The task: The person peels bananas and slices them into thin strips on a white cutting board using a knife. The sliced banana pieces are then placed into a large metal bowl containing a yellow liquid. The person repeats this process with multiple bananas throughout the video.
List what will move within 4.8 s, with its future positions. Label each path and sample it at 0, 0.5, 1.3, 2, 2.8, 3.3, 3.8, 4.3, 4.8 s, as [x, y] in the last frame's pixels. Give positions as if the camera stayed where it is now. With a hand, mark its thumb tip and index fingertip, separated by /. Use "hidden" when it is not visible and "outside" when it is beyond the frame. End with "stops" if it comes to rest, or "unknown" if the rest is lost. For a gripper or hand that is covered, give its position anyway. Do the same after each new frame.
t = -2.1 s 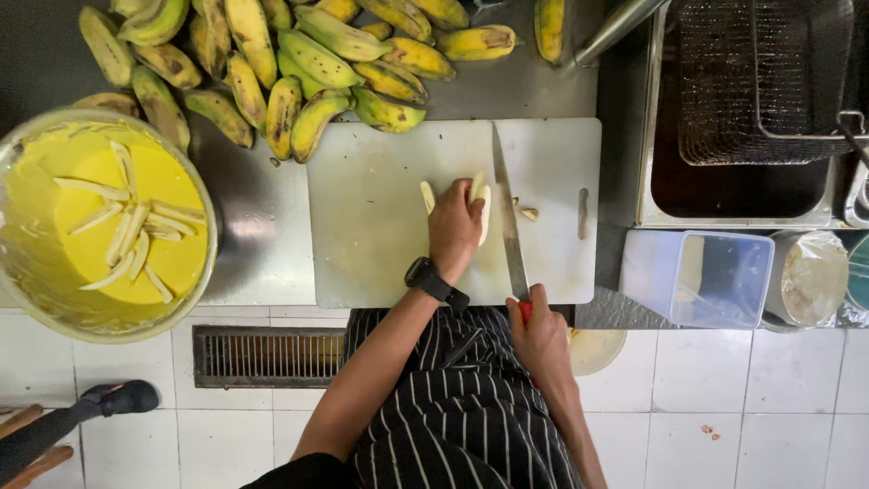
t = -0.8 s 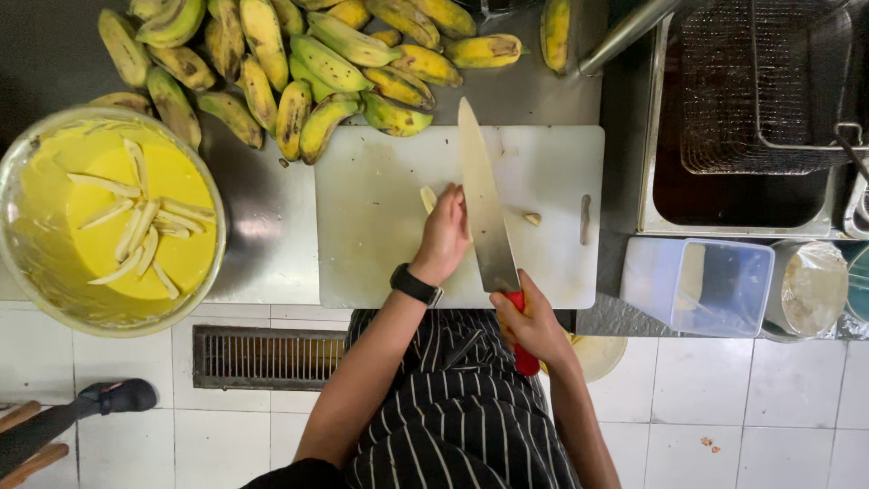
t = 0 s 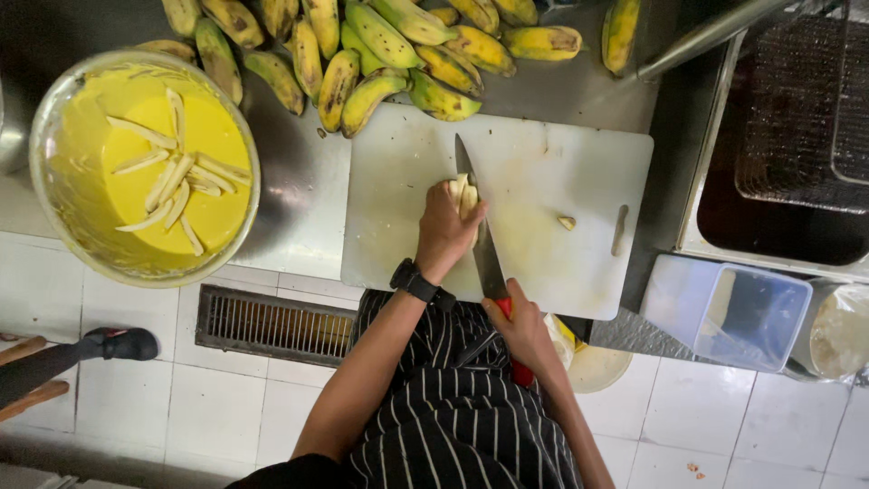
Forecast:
red-handled chef's knife: [489, 261] [509, 251] [543, 229] stops
bunch of peeled banana strips: [463, 197] [276, 187] [158, 178] stops
small banana: [545, 43] [545, 43] [540, 55] [592, 311] [553, 282] [532, 252] [558, 311] [544, 316] [546, 311]
left hand: [484, 204]/[454, 185] [296, 182]/[272, 167] [387, 242]/[385, 213] [607, 335]/[608, 289] [539, 271]/[570, 261] [509, 219]/[547, 235] [557, 287]/[561, 304] [546, 264]/[566, 291] [581, 343]/[569, 309]
right hand: [483, 306]/[501, 292] [502, 296]/[515, 290] [542, 89]/[569, 52] [643, 300]/[612, 326] [584, 304]/[566, 341] [667, 407]/[660, 433] [575, 303]/[565, 301] [571, 296]/[564, 309] [571, 284]/[554, 294]

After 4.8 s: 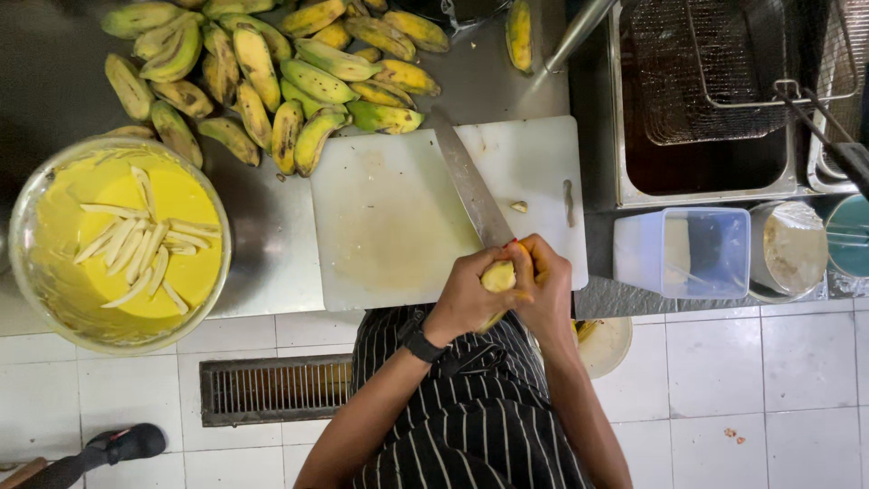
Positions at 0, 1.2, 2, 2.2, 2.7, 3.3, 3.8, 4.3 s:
red-handled chef's knife: [483, 211] [483, 211] [483, 211] [483, 211] [497, 215] [487, 251] [480, 249] [471, 228]
small banana: [498, 277] [519, 273] [476, 260] [460, 243] [465, 239] stops
yellow banana peel: hidden [530, 279] [624, 338] [631, 366] hidden hidden hidden hidden
left hand: [533, 296]/[518, 270] [523, 257]/[524, 246] [484, 237]/[490, 225] [459, 230]/[460, 211] [469, 231]/[448, 210] [466, 228]/[451, 213] [462, 227]/[449, 214] [460, 222]/[445, 208]
right hand: [512, 246]/[501, 259] [613, 333]/[616, 312] [666, 303]/[650, 300] [642, 333]/[657, 334] [523, 273]/[533, 247] [500, 313]/[506, 292] [494, 312]/[497, 297] [481, 283]/[491, 279]

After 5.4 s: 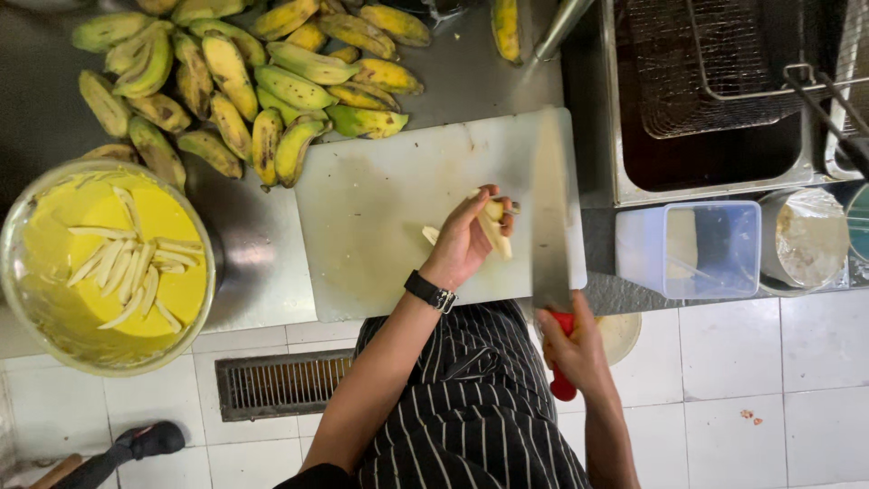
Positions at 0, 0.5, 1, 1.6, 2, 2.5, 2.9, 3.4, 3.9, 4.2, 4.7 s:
red-handled chef's knife: [551, 258] [603, 268] [687, 269] [513, 260] [506, 260] [499, 244] [490, 237] [461, 275] [461, 273] [452, 262] [452, 264]
small banana: [494, 224] [529, 213] [569, 281] [484, 218] [483, 212] [488, 212] [471, 213] [447, 248] [450, 248] [451, 243] [451, 234]
small banana end scrap: hidden [539, 214] [601, 325] hidden hidden hidden hidden hidden hidden hidden hidden
left hand: [491, 195]/[499, 188] [530, 217]/[533, 217] [575, 282]/[584, 287] [480, 216]/[469, 190] [481, 214]/[474, 193] [482, 216]/[469, 195] [429, 227]/[423, 215] [432, 246]/[423, 234] [432, 241]/[424, 230] [434, 239]/[426, 229] [413, 224]/[430, 209]
right hand: [541, 317]/[546, 303] [582, 323]/[600, 328] [639, 350]/[657, 352] [527, 324]/[536, 321] [519, 321]/[528, 314] [511, 303]/[518, 297] [505, 305]/[515, 301] [496, 333]/[502, 324] [499, 330]/[505, 319] [492, 312]/[497, 309] [478, 318]/[491, 312]

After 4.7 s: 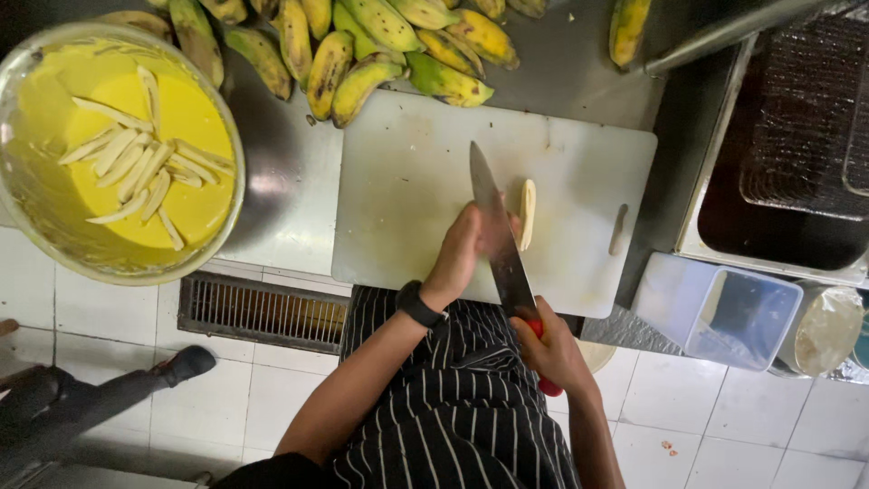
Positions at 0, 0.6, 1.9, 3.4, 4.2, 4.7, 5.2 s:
red-handled chef's knife: [508, 269] [548, 289] [576, 258] [564, 275] [573, 224] stops
small banana: [497, 228] [479, 237] [157, 166] stops
small banana: [627, 30] [627, 30] [627, 30] [526, 234] [556, 291] [472, 186] [575, 297]
left hand: [474, 213]/[491, 199] [499, 252]/[486, 223] [276, 128]/[288, 120] [525, 252]/[529, 214] [552, 291]/[571, 282] [455, 169]/[493, 159] [582, 292]/[580, 276]
right hand: [508, 325]/[521, 321] [557, 331]/[556, 331] [578, 328]/[592, 312] [575, 344]/[574, 346] [572, 284]/[565, 276] [562, 387]/[566, 401] [613, 327]/[599, 313]

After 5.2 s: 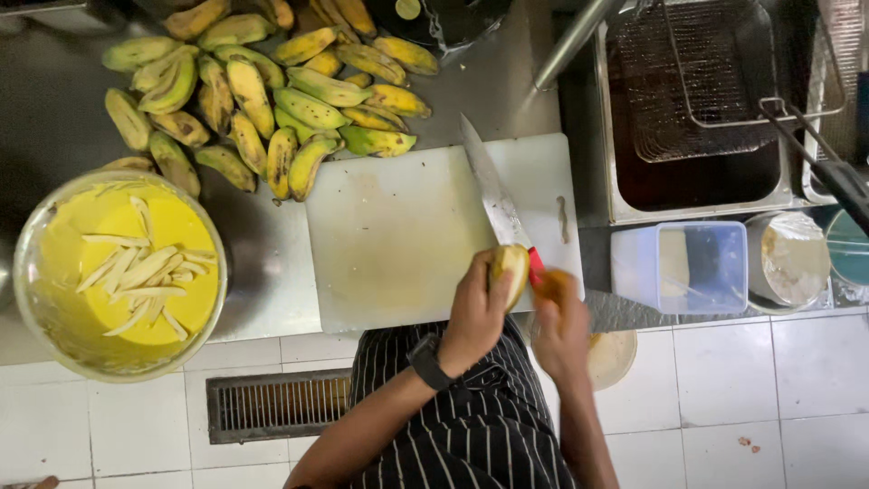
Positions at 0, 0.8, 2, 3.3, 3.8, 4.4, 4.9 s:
red-handled chef's knife: [505, 221] [505, 221] [507, 219] [481, 271] [477, 267] [490, 253] [470, 264]
small banana: [509, 276] [484, 283] [465, 246] [469, 239] [466, 237] [457, 245] [461, 249]
left hand: [504, 267]/[507, 256] [476, 258]/[483, 249] [492, 240]/[459, 228] [464, 251]/[456, 230] [470, 246]/[456, 221] [454, 252]/[445, 226] [458, 247]/[445, 231]
right hand: [554, 295]/[547, 289] [500, 277]/[506, 280] [528, 281]/[542, 251] [488, 333]/[497, 318] [482, 333]/[494, 322] [485, 305]/[501, 306] [477, 323]/[491, 321]

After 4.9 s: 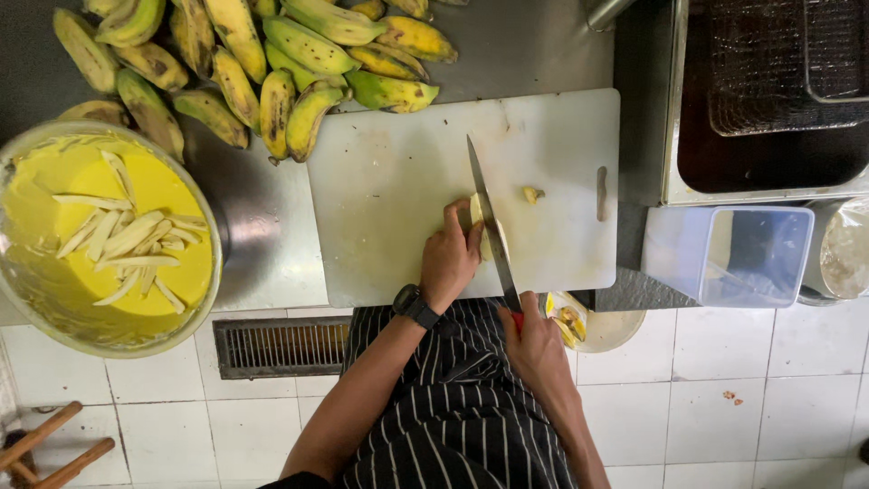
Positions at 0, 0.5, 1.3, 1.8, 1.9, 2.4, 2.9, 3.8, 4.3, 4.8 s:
red-handled chef's knife: [497, 247] [496, 249] [511, 229] [552, 225] [566, 249] [530, 240] [526, 238] [546, 246] [500, 254] [486, 253]
small banana: [486, 228] [488, 229] [455, 201] [483, 225] [491, 224] [507, 202] [506, 199] [499, 202] [470, 183] [214, 240]
left hand: [482, 224]/[467, 204] [482, 220]/[470, 214] [462, 200]/[455, 180] [471, 188]/[494, 187] [479, 190]/[495, 183] [511, 205]/[488, 173] [509, 203]/[488, 174] [444, 191]/[445, 186] [494, 198]/[455, 177] [235, 238]/[231, 227]
right hand: [500, 311]/[515, 307] [502, 316]/[515, 309] [506, 292]/[519, 281] [536, 290]/[534, 283] [550, 294]/[557, 294] [534, 310]/[550, 305] [528, 298]/[543, 295] [540, 295]/[553, 302] [495, 303]/[502, 292] [500, 313]/[519, 311]

